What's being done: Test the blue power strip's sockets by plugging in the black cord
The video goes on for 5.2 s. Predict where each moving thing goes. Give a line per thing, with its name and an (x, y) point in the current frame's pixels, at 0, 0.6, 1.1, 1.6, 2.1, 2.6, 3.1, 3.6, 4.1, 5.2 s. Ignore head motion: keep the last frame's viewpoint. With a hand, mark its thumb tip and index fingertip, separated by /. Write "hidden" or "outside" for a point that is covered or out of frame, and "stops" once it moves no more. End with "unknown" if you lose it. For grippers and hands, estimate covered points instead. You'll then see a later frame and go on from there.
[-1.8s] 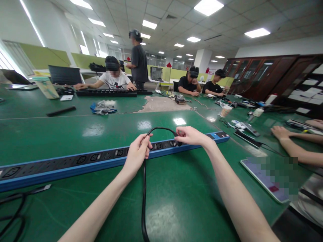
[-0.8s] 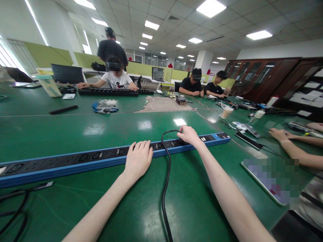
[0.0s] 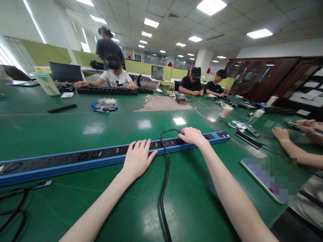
black power cord with plug: (168, 168) (168, 167) (168, 167) (167, 166) (168, 165) (170, 170) (177, 172) (180, 173) (177, 175) (177, 176)
right hand: (179, 135)/(184, 137) (180, 134)/(184, 137) (180, 135)/(183, 138) (181, 134)/(185, 137) (193, 129)/(193, 129) (200, 128)/(204, 130) (205, 135)/(205, 130) (200, 137)/(197, 135) (198, 138)/(196, 136) (197, 138)/(195, 136)

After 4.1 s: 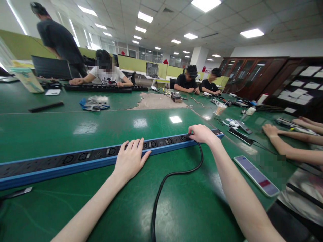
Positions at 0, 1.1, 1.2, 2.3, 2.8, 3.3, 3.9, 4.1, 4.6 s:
left hand: (150, 152)/(145, 139) (149, 152)/(145, 139) (149, 152)/(145, 139) (151, 153)/(145, 139) (165, 150)/(160, 136) stops

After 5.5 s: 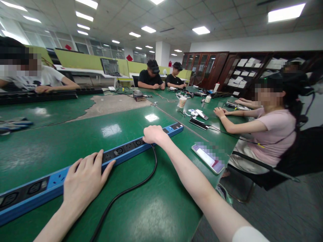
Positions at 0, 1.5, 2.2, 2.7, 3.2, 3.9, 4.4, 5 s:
black power cord with plug: (130, 189) (167, 173) stops
right hand: (144, 137)/(146, 135) (165, 128)/(168, 126) (164, 130)/(167, 128) (165, 130)/(168, 127) (164, 130)/(168, 128) (165, 131)/(168, 129) (164, 130)/(168, 128) (164, 126)/(169, 125)

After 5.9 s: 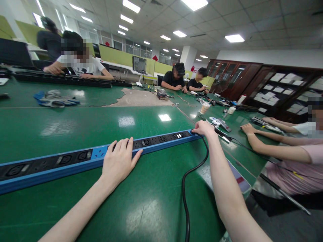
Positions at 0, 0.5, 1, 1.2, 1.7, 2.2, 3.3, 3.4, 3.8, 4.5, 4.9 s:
black power cord with plug: (186, 174) (186, 174) (186, 174) (186, 175) (188, 176) (189, 176) (190, 170) (190, 171) (177, 176) (187, 162) (193, 168)
right hand: (193, 131)/(197, 130) (194, 133)/(197, 131) (195, 133)/(197, 131) (194, 133)/(199, 136) (192, 132)/(198, 135) (192, 132)/(198, 134) (202, 123)/(204, 123) (201, 126)/(201, 125) (195, 125)/(195, 126) (201, 115)/(205, 118) (200, 120)/(204, 124)

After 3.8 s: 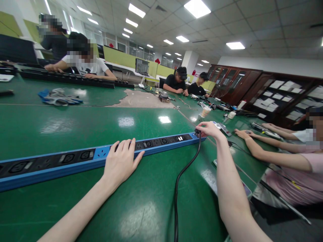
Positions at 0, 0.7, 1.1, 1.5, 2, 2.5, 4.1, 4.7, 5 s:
black power cord with plug: (178, 179) (187, 165) (193, 171) stops
right hand: (197, 128)/(196, 129) (203, 119)/(207, 122) (201, 124)/(206, 127) (197, 127)/(201, 130) (198, 131)/(201, 131) stops

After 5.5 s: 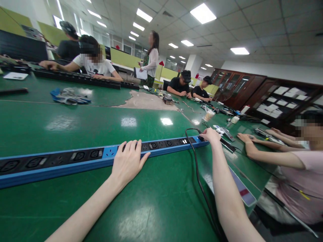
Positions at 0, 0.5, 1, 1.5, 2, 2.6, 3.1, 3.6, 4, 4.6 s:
right hand: (201, 136)/(203, 135) (200, 133)/(203, 135) (200, 133)/(203, 135) (200, 133)/(203, 135) (199, 132)/(202, 134) (201, 133)/(204, 136) (202, 134)/(204, 136) (201, 131)/(203, 131) (207, 135)/(209, 136) (208, 134)/(211, 135)

